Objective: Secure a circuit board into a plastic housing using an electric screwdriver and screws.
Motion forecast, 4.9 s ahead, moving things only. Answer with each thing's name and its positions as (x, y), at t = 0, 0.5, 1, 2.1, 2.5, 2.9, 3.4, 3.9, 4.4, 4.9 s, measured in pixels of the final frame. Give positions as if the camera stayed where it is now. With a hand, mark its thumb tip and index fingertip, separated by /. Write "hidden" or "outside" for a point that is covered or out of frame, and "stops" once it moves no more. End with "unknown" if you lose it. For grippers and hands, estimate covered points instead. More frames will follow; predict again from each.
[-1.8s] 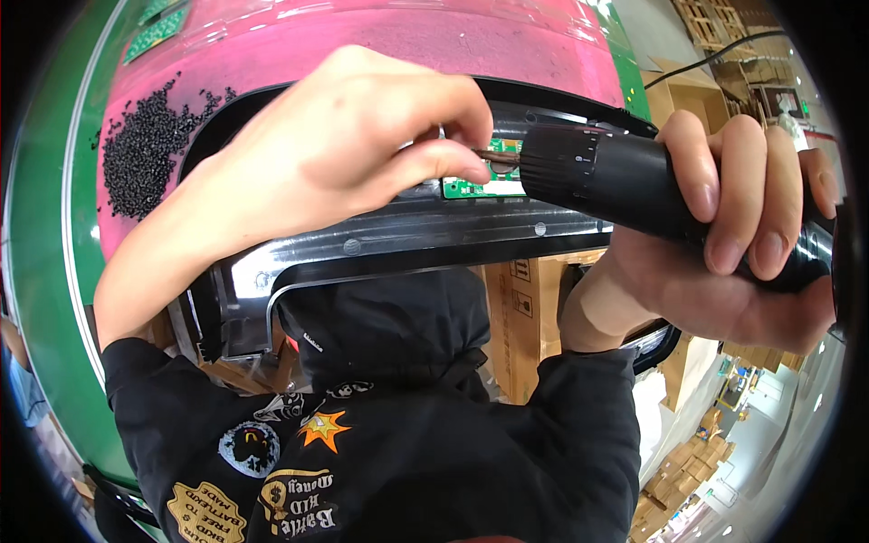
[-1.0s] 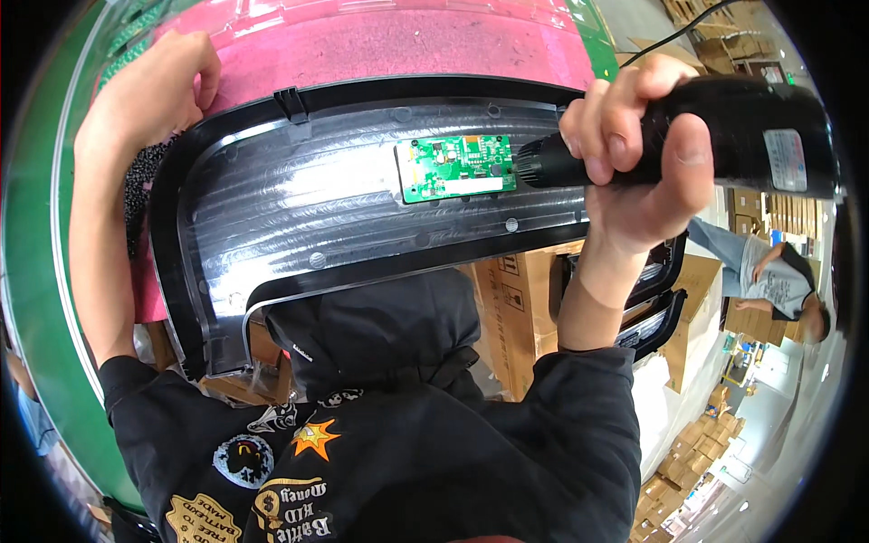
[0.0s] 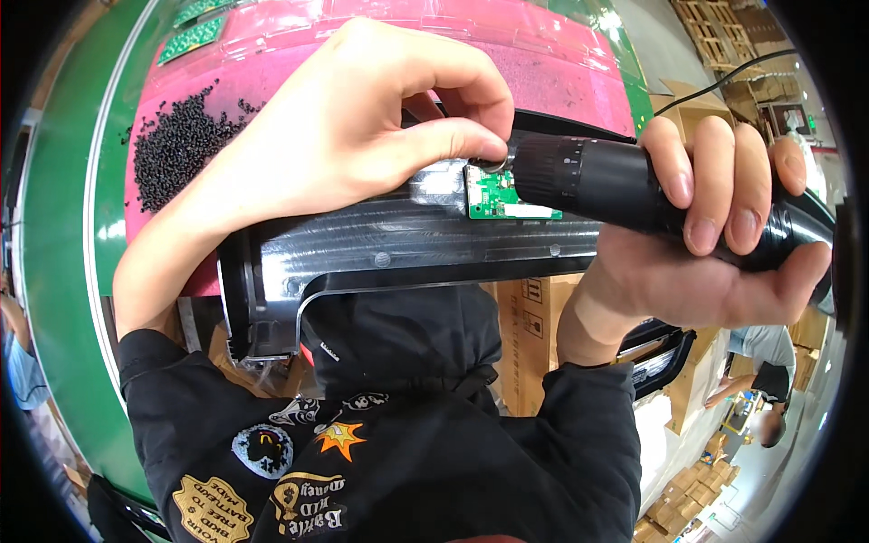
black electric screwdriver: (652, 193) (659, 212) (649, 212) (663, 208) (662, 190) (612, 107) (565, 77) stops
black plastic housing with circuit board: (434, 231) (434, 231) (434, 231) (410, 216) (407, 213) (429, 230) (490, 220) (97, 209) (26, 221) (43, 284)
black plastic housing: (660, 318) (660, 318) (660, 318) (660, 318) (660, 318) (660, 318) (660, 318) (610, 319) (633, 321) (755, 225)
left hand: (479, 145)/(483, 126) (469, 158)/(483, 142) (460, 170)/(467, 145) (323, 144)/(341, 92) (326, 123)/(347, 83) (329, 149)/(345, 114) (312, 108)/(353, 67) unknown
right hand: (823, 284)/(799, 184) (817, 324)/(805, 221) (812, 338)/(799, 224) (641, 278)/(562, 138) (630, 265)/(554, 141) (669, 38)/(620, 27) (788, 300)/(804, 287) (663, 288)/(680, 310) (646, 294)/(648, 302) (685, 297)/(694, 296)

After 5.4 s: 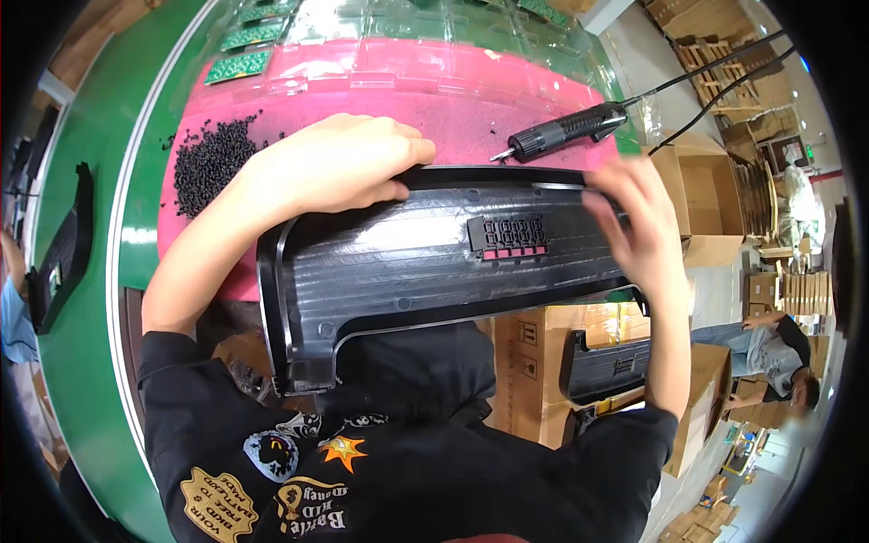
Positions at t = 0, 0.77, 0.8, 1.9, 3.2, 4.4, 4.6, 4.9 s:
black electric screwdriver: (566, 132) (566, 132) (566, 132) (566, 132) (566, 132) (633, 123) (630, 182) (617, 202)
black plastic housing: (455, 251) (444, 249) (440, 245) (439, 268) stops
green circuit board: hidden hidden hidden (483, 102) (493, 222) stops
left hand: (399, 199)/(410, 157) (398, 187)/(386, 157) (399, 184)/(387, 154) (422, 111)/(458, 60) (439, 248)/(455, 190) (487, 189)/(492, 145) (501, 255)/(506, 215) (477, 249)/(473, 226)
right hand: (585, 205)/(594, 180) (446, 34)/(453, 8) (438, 28)/(444, 3) (555, 158)/(570, 76) (529, 248)/(533, 198) (764, 105)/(690, 60) (796, 197)/(740, 125) (779, 270)/(721, 168)

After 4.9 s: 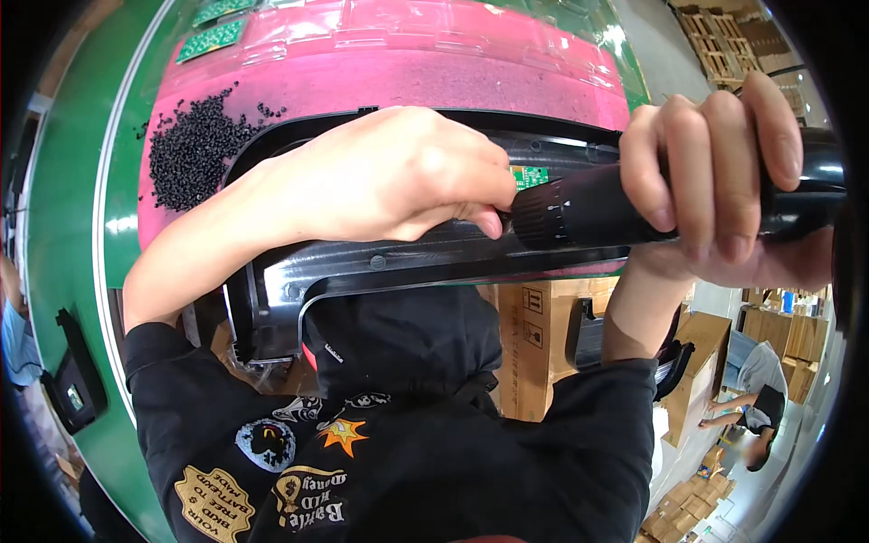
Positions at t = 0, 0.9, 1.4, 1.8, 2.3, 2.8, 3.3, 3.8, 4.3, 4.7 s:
black electric screwdriver: (665, 197) (676, 240) (690, 178) (680, 160) (669, 140) (646, 211) (623, 171) (612, 122) (615, 118) (616, 169)
left hand: (482, 228)/(476, 203) (488, 181)/(507, 174) (466, 149)/(450, 155) (460, 179)/(455, 166) (440, 211)/(439, 193) (458, 190)/(470, 168) (476, 168)/(476, 151) (476, 118)/(451, 112) (448, 155)/(438, 135) (467, 172)/(467, 149)
right hand: (819, 299)/(784, 174) (797, 409)/(809, 326) (797, 233)/(739, 138) (745, 156)/(682, 110) (730, 129)/(661, 94) (798, 320)/(786, 220) (786, 291)/(700, 130) (730, 138)/(591, 62) (731, 119)/(599, 51) (809, 239)/(754, 139)

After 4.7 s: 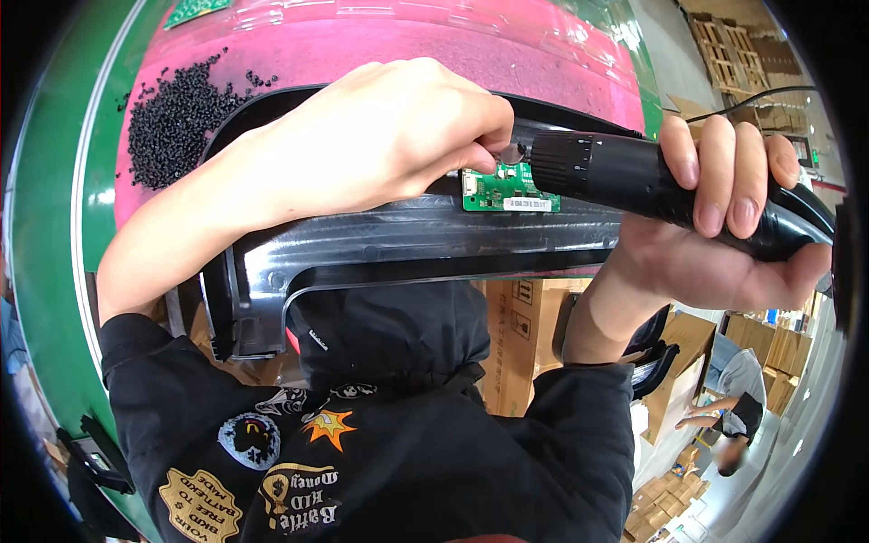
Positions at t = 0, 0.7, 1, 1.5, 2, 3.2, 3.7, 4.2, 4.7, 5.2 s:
black electric screwdriver: (659, 183) (669, 237) (688, 228) (679, 217) (711, 277) (705, 214) (705, 189) (694, 148) (595, 74) (595, 74)
black plastic housing: (434, 228) (434, 228) (434, 228) (434, 228) (434, 228) (434, 228) (434, 228) (434, 228) (447, 183) (443, 107)
green circuit board: (509, 190) (509, 190) (509, 190) (509, 190) (509, 190) (509, 190) (509, 190) (509, 190) (511, 182) (338, 109)
left hand: (478, 159)/(480, 135) (496, 190)/(507, 167) (500, 108)/(499, 106) (507, 127)/(492, 112) (473, 197)/(472, 174) unknown
right hand: (824, 285)/(795, 180) (789, 382)/(795, 255) (784, 337)/(725, 190) (737, 309)/(626, 160) (787, 424)/(781, 262) (774, 231)/(719, 161) (745, 220)/(683, 159) (758, 138)/(715, 104) (719, 161)/(714, 113) (656, 299)/(676, 309)

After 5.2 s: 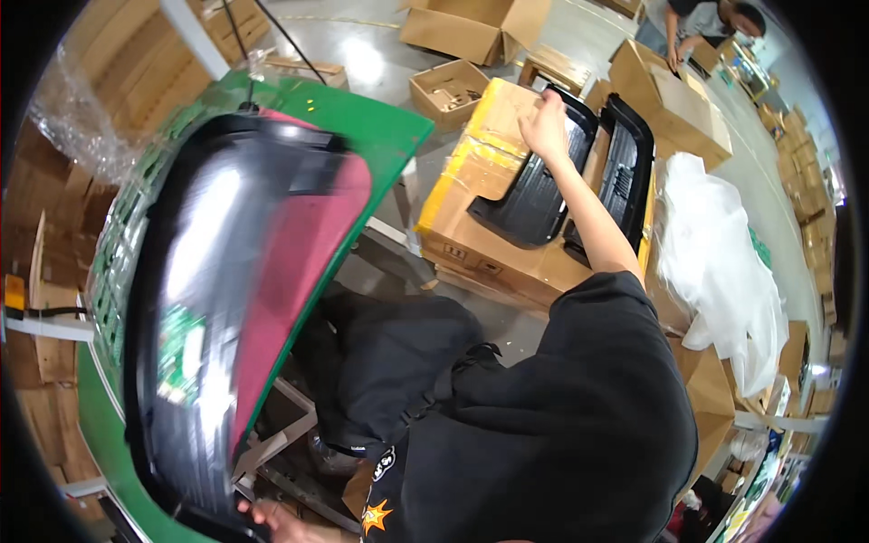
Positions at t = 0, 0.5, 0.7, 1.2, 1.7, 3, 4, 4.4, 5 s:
black plastic housing: (204, 299) outside outside outside stops
black plastic housing: (625, 176) (623, 176) (621, 170) (348, 147) (252, 322) (262, 322) stops
green circuit board: (179, 353) hidden hidden hidden outside stops
green circuit board: hidden hidden hidden hidden hidden (154, 268) (246, 292) (244, 292) (243, 282)
left hand: outside/(236, 526) outside outside (136, 474)/(136, 450) (213, 332)/(207, 325) (139, 300)/(133, 269) (231, 334)/(213, 300) (229, 336)/(209, 299) (178, 395)/(169, 376)
right hand: (525, 110)/(543, 88) (586, 180)/(596, 182) (593, 155)/(601, 157) (521, 135)/(525, 132) (253, 229)/(244, 206) (163, 249)/(123, 244) (263, 276)/(236, 254) (264, 275)/(233, 252) (263, 119)/(255, 103)

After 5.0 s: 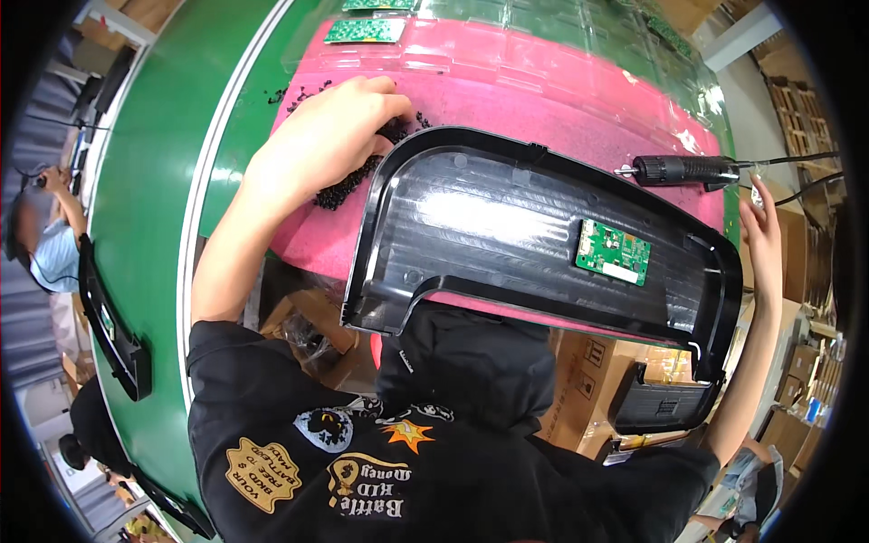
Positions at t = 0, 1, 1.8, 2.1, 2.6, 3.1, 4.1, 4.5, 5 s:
black electric screwdriver: (686, 171) (751, 235) (722, 298) (711, 300) (742, 264) (741, 253) (723, 303) (720, 300) (728, 245)
left hand: (378, 142)/(403, 115) (640, 187)/(661, 176) (624, 236)/(627, 221) (622, 244)/(632, 227) (604, 223)/(609, 213) (595, 241)/(598, 227) (618, 232)/(624, 227) (618, 228)/(623, 228) (607, 196)/(580, 186)

